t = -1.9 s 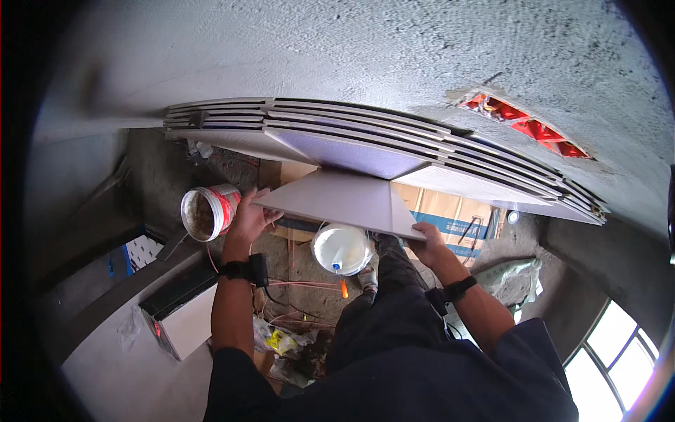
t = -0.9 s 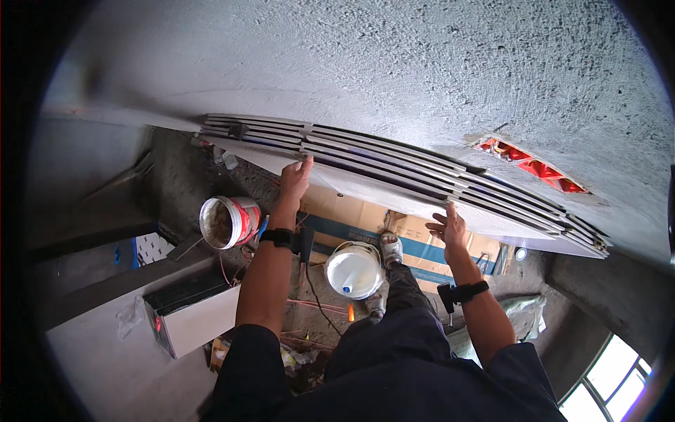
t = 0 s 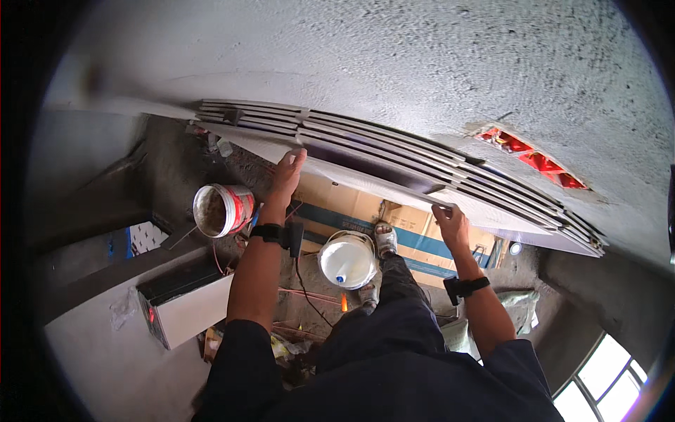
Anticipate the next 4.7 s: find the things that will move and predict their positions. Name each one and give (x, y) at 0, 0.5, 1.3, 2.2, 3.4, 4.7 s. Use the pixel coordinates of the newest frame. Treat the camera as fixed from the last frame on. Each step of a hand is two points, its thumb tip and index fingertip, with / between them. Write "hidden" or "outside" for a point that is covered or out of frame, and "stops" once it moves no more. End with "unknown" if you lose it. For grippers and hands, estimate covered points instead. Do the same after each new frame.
large beige ceramic tile: (367, 185) (365, 188) (368, 180) (373, 172) stops
left hand: (302, 159)/(293, 151) (311, 164)/(292, 155) (309, 155)/(288, 149) (263, 262)/(262, 261) (221, 369)/(216, 365) (179, 326)/(164, 323)
right hand: (435, 206)/(441, 208) (435, 207)/(440, 206) (433, 195)/(444, 203) (456, 265)/(459, 262) (425, 334)/(433, 326) (309, 327)/(315, 325)

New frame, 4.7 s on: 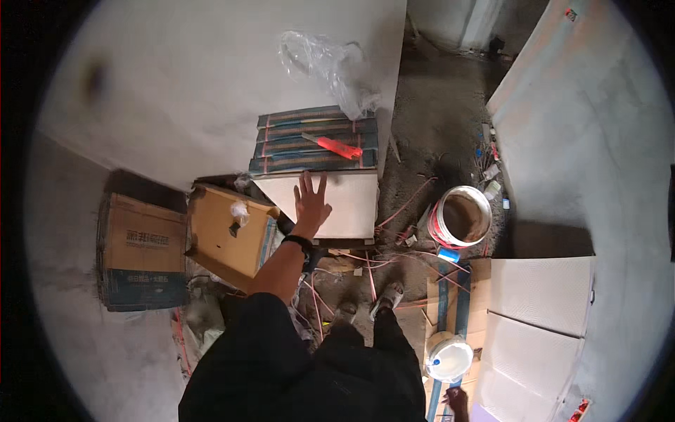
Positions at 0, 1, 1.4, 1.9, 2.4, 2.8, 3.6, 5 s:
large beige ceramic tile: (325, 205) (297, 207) (295, 203) (302, 225) (300, 234) (302, 238) (299, 226) (299, 226)
clear plastic film: hidden hidden (333, 223) (338, 251) (343, 270) (342, 264) (356, 267) (352, 263)
left hand: (320, 206)/(316, 174) (320, 228)/(317, 198) (297, 227)/(291, 206) (293, 251)/(293, 236) (302, 272)/(300, 263) (300, 260)/(297, 258) (314, 261)/(314, 255) (307, 221)/(309, 208)
right hand: (446, 388)/(445, 388) (364, 218)/(368, 197) (356, 227)/(353, 209) (365, 259)/(363, 256) (362, 283)/(363, 268) (353, 262)/(363, 252) (360, 232)/(361, 234) (323, 245)/(315, 241)

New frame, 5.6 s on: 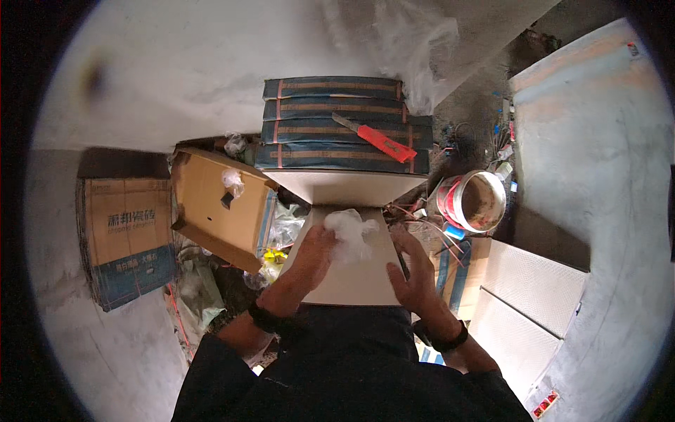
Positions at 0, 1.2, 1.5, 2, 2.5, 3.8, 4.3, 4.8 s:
large beige ceramic tile: (348, 260) (346, 253) (350, 255) (354, 297) (382, 379) outside outside outside
clear plastic film: (350, 233) (227, 172) (227, 172) (227, 172) hidden hidden hidden hidden
left hand: (349, 239)/(355, 231) (277, 265)/(284, 269) (278, 270)/(283, 263) (289, 269)/(300, 272) (375, 369)/(375, 361) outside outside outside
right hand: (382, 269)/(387, 241) (410, 270)/(407, 270) (395, 271)/(395, 265) (386, 330)/(384, 321) (367, 404)/(370, 400) outside outside outside

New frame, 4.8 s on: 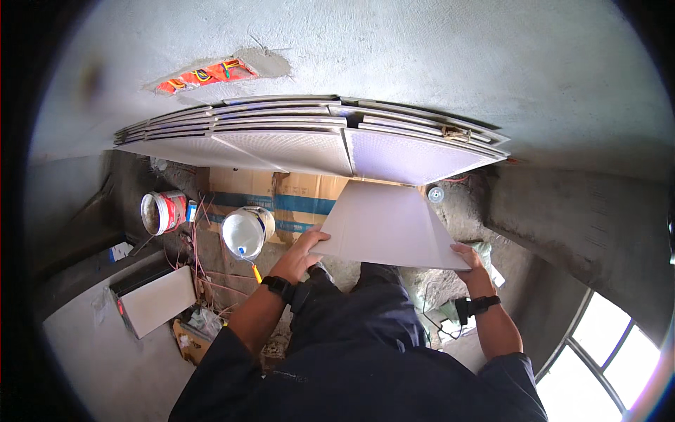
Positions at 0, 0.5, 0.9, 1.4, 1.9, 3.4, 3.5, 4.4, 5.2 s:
large beige ceramic tile: (387, 225) (391, 220) (393, 216) (394, 215) (397, 207) (409, 167) (399, 165) (397, 171) (397, 171)
left hand: (327, 250)/(335, 229) (338, 226)/(338, 216) (340, 222)/(342, 212) (342, 218)/(346, 210) (342, 206)/(346, 201) (355, 136)/(344, 150) (351, 137)/(341, 152) (250, 265)/(247, 267) (276, 360)/(280, 367)
right hand: (454, 244)/(445, 243) (458, 233)/(449, 235) (460, 229)/(453, 230) (461, 227)/(454, 229) (469, 214)/(460, 216) (487, 162)/(473, 169) (480, 161)/(469, 167) (459, 243)/(460, 236) (327, 286)/(332, 279)

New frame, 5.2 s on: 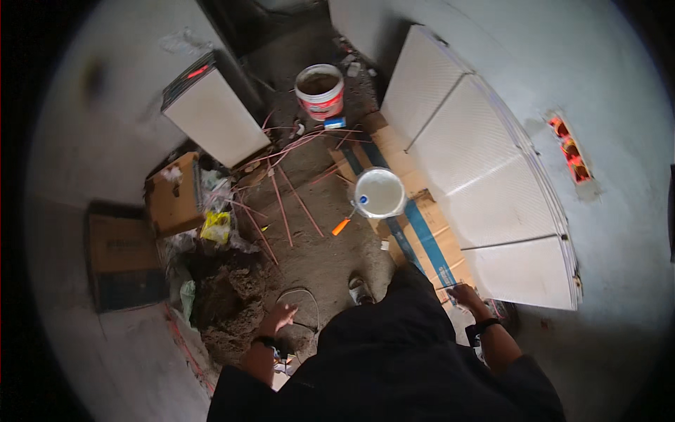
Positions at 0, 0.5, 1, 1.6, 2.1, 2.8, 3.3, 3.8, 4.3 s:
left hand: (296, 308)/(291, 318) (236, 266)/(239, 273) (263, 154)/(264, 155) (247, 118)/(245, 114) (267, 94)/(261, 95) (253, 106)/(245, 109) (253, 110)/(247, 115) (262, 109)/(260, 112) (258, 98)/(258, 103)
right hand: (449, 294)/(454, 293) (392, 243)/(399, 248) (393, 236)/(398, 245) (307, 214)/(304, 224) (334, 222)/(331, 230) (322, 229)/(327, 233) (350, 203)/(348, 211) (367, 83)/(375, 90) (369, 59)/(373, 63)

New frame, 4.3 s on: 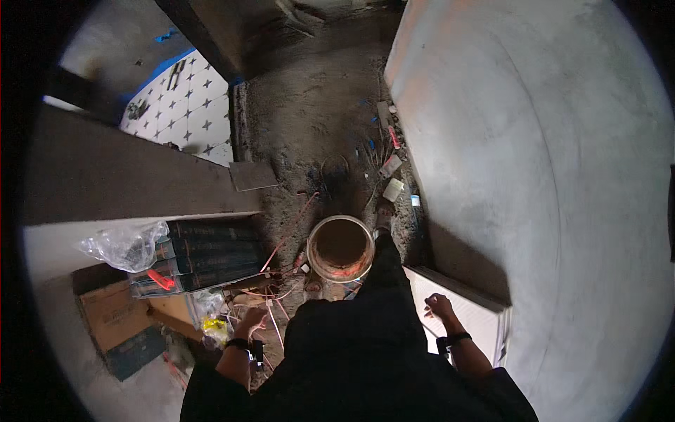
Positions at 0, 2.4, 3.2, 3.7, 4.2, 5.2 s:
left hand: (269, 311)/(269, 317) outside outside outside outside (530, 16)/(526, 14)
right hand: (426, 299)/(428, 303) (382, 45)/(383, 48) (386, 27)/(385, 31) (494, 29)/(494, 33) (515, 41)/(512, 39) (551, 60)/(551, 63)

